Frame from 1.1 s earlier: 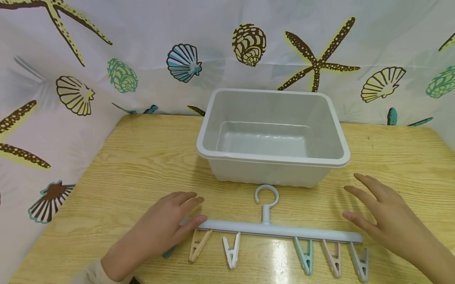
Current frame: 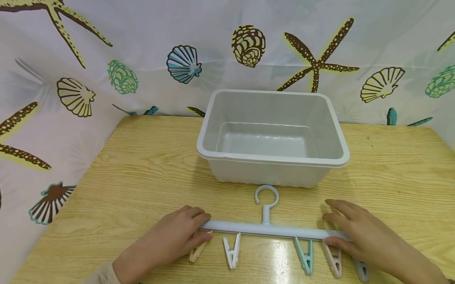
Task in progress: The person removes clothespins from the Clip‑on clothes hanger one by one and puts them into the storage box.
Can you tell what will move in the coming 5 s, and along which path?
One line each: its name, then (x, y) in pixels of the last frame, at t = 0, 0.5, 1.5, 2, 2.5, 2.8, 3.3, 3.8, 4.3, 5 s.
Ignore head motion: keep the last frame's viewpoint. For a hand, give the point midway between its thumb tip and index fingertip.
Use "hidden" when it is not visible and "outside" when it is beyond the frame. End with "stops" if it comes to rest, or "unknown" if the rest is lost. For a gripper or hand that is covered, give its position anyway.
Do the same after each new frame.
pale blue clip-on clothes hanger: (266, 230) (266, 230) (265, 231) (265, 231) (265, 230) (265, 230) (265, 229) (267, 226) (271, 222) (274, 206)
gray clothespin: (362, 271) (362, 272) (363, 274) (363, 274) (362, 274) (363, 273) (362, 271) (362, 269) (361, 258) hidden
pale pink clothespin: (334, 261) (334, 261) (334, 262) (334, 262) (334, 262) (334, 262) (334, 261) (333, 258) (334, 250) (330, 225)
left hand: (201, 217) (203, 218) (200, 220) (200, 220) (199, 220) (198, 219) (197, 218) (197, 215) (199, 211) (199, 196)
right hand: (301, 222) (302, 224) (303, 228) (303, 228) (302, 228) (303, 227) (305, 227) (307, 226) (309, 224) (320, 211)

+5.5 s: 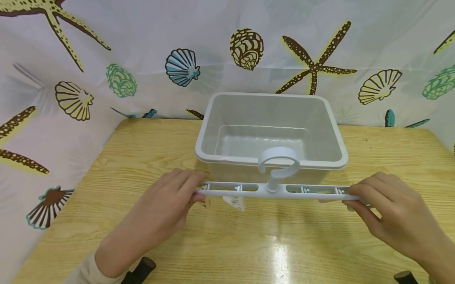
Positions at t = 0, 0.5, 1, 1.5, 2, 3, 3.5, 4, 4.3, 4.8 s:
pale blue clip-on clothes hanger: (272, 191) (269, 184) (262, 180) (258, 174) (251, 169) (253, 170) (250, 173) (248, 167) (254, 158) (259, 155)
gray clothespin: hidden (349, 203) (344, 204) (345, 196) (345, 190) (390, 188) (411, 190) (403, 190) (406, 184) (405, 179)
pale pink clothespin: (328, 200) (327, 199) (322, 199) (322, 193) (319, 187) (334, 193) (331, 187) (325, 183) (329, 178) (334, 177)
left hand: (198, 184) (217, 180) (231, 176) (227, 172) (220, 164) (224, 166) (222, 171) (218, 165) (224, 158) (227, 156)
right hand: (323, 195) (325, 185) (321, 184) (319, 180) (325, 173) (365, 188) (363, 168) (352, 174) (359, 174) (366, 169)

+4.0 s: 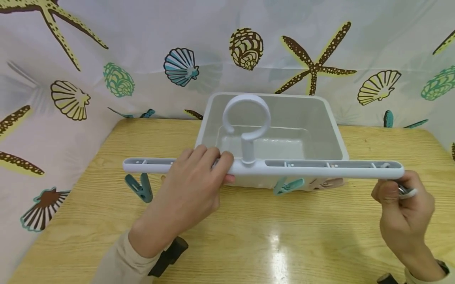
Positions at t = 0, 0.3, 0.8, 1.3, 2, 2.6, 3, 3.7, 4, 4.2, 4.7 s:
pale blue clip-on clothes hanger: (248, 167) (254, 159) (259, 156) (250, 150) (250, 154) (254, 160) (255, 163) (256, 165) stops
gray clothespin: (405, 191) (408, 185) (407, 180) (395, 178) (402, 175) (397, 168) (383, 157) (367, 142) (357, 133) (352, 128) (347, 118)
pale pink clothespin: (326, 184) (330, 179) (335, 178) (323, 166) (316, 171) (315, 184) (316, 184) (314, 186) stops
left hand: (218, 166) (223, 159) (227, 157) (220, 154) (220, 156) (223, 161) (223, 163) (224, 167) stops
right hand: (354, 174) (360, 175) (367, 170) (360, 172) (369, 167) (366, 161) (352, 152) (344, 141) (339, 134) (335, 130) (329, 122)

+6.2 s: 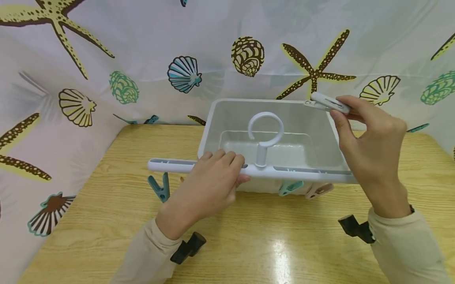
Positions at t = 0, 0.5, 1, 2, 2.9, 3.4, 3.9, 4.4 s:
gray clothespin: (328, 103) (318, 106) (310, 127) (309, 138) (314, 132) (301, 136) (290, 151) (290, 151)
right hand: (312, 108) (302, 110) (291, 129) (290, 137) (292, 132) (287, 118) (296, 118) (346, 137)

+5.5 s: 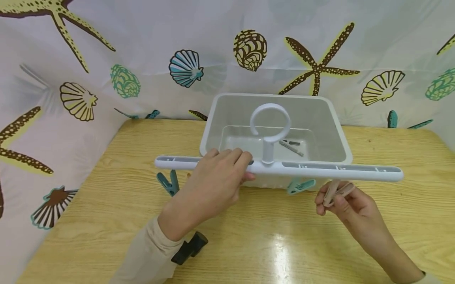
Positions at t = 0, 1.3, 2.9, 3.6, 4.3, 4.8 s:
pale blue clip-on clothes hanger: (267, 167) (278, 182) (275, 172) (266, 164) (267, 169) (268, 172)
pale pink clothespin: (336, 193) (385, 195) (378, 182) (360, 193) (361, 182) (365, 173)
left hand: (236, 169) (244, 184) (240, 178) (232, 170) (234, 173) (235, 175)
right hand: (308, 192) (349, 184) (352, 175) (334, 192) (341, 182) (342, 173)

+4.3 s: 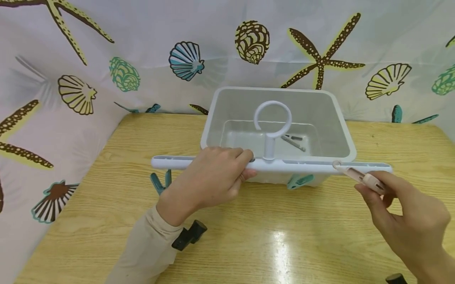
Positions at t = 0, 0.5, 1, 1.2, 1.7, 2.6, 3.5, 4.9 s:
pale blue clip-on clothes hanger: (269, 165) (270, 168) (270, 170) (271, 171) (270, 171) (271, 172) stops
pale pink clothespin: (365, 179) (369, 169) (369, 160) (371, 157) (369, 147) (351, 123) (329, 117) (330, 117)
right hand: (344, 179) (346, 170) (347, 160) (347, 157) (344, 149) (337, 127) (311, 123) (308, 118)

